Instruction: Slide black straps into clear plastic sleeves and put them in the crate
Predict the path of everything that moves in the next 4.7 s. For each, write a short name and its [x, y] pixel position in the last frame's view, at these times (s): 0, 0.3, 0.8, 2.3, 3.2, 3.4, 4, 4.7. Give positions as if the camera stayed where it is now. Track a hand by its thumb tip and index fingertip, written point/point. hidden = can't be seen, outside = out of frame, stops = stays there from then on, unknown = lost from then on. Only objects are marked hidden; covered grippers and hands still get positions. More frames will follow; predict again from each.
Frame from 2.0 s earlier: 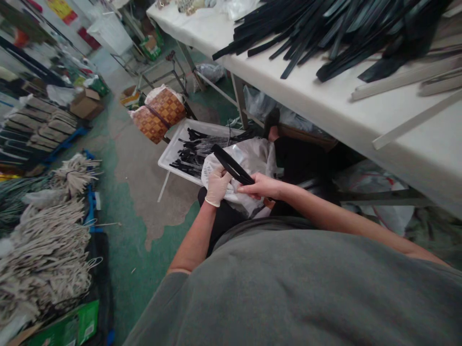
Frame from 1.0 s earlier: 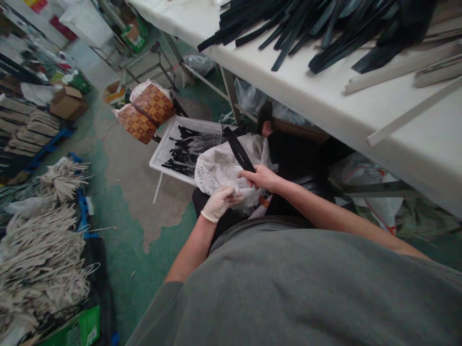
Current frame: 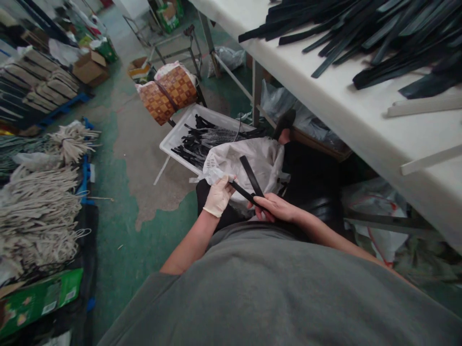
black strap: [247, 195] [246, 190] [244, 190] [232, 203] [241, 199] [244, 199] [242, 194] [240, 216]
black strap: [253, 179] [254, 176] [248, 185] [224, 192] [255, 189] [255, 184] [246, 200] [299, 194]
black strap: [251, 176] [252, 174] [246, 183] [220, 191] [252, 187] [251, 182] [242, 200] [300, 191]
clear plastic sleeve: [209, 181] [203, 181] [202, 183] [197, 195] [198, 193] [200, 194] [211, 194] [235, 216]
left hand: [228, 174]/[228, 178] [223, 174]/[224, 179] [222, 176]/[223, 182] [217, 197]/[224, 198] [218, 190]/[224, 192] [223, 191]/[231, 193] [239, 194]/[241, 199] [173, 190]/[179, 184]
right hand: [252, 198]/[249, 210] [254, 195]/[258, 201] [252, 195]/[258, 200] [233, 203]/[243, 209] [253, 203]/[263, 212] [254, 202]/[267, 211] [250, 203]/[242, 191] [282, 210]/[284, 214]

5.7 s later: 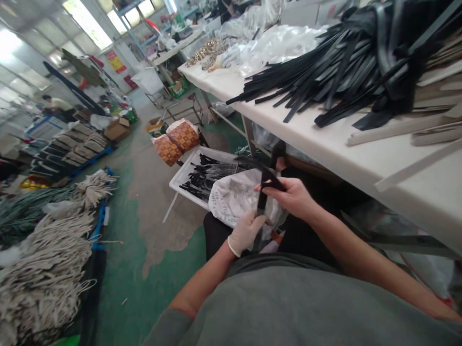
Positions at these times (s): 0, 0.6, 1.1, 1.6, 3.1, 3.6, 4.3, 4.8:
black strap: [260, 213] [205, 202] hidden hidden hidden hidden hidden hidden
black strap: [271, 178] [275, 196] [289, 179] [292, 185] [266, 179] [267, 181] [268, 185] [262, 221]
black strap: [269, 174] [281, 182] [291, 174] [286, 180] [262, 174] [261, 167] [260, 159] [252, 197]
clear plastic sleeve: [258, 231] [205, 202] hidden hidden hidden hidden hidden hidden
clear plastic sleeve: hidden hidden hidden hidden [253, 197] [249, 188] [226, 197] [181, 242]
left hand: [265, 214]/[270, 223] [206, 195]/[210, 198] [227, 188]/[229, 193] [246, 206]/[243, 209] [246, 223]/[246, 225] [227, 225]/[232, 224] [188, 212]/[191, 213] [200, 228]/[201, 227]
right hand: [260, 188]/[256, 190] [290, 184]/[296, 193] [286, 178]/[284, 181] [292, 186]/[289, 188] [261, 191]/[261, 192] unknown

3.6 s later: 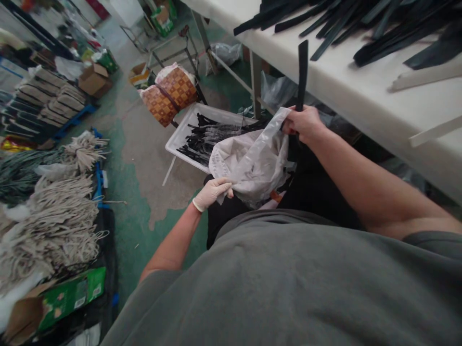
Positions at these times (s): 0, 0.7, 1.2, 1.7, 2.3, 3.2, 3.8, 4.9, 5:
black strap: [279, 140] [279, 144] [268, 182] [246, 185] [291, 191] [287, 188] [239, 188] [243, 187] [246, 185]
black strap: [275, 123] [274, 113] [260, 158] [235, 160] [230, 179] [226, 182] [224, 186] [231, 183] [244, 181]
clear plastic sleeve: [258, 146] [231, 157] [184, 201] [211, 199] [209, 196] [214, 197] [204, 193] stops
left hand: [233, 184]/[237, 184] [190, 172]/[194, 173] [203, 189]/[204, 188] [223, 185]/[226, 183] [225, 181]/[229, 181] [235, 183]/[235, 186] [227, 185]/[226, 188] [231, 183]/[233, 185] [230, 183]/[231, 185]

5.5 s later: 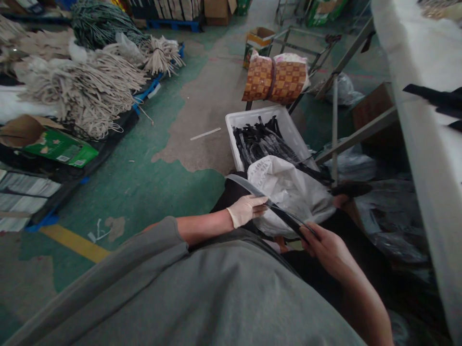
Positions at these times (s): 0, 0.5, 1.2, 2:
black strap: [287, 221] [283, 216] [253, 241] [298, 256]
black strap: [297, 220] [296, 223] [343, 224] [422, 226]
clear plastic sleeve: [247, 185] [254, 192] [256, 244] [294, 257]
left hand: [271, 202]/[267, 201] [274, 205]/[277, 207] [261, 175]/[266, 176] [306, 237]/[302, 239]
right hand: [293, 224]/[295, 237] [293, 226]/[286, 213] unknown

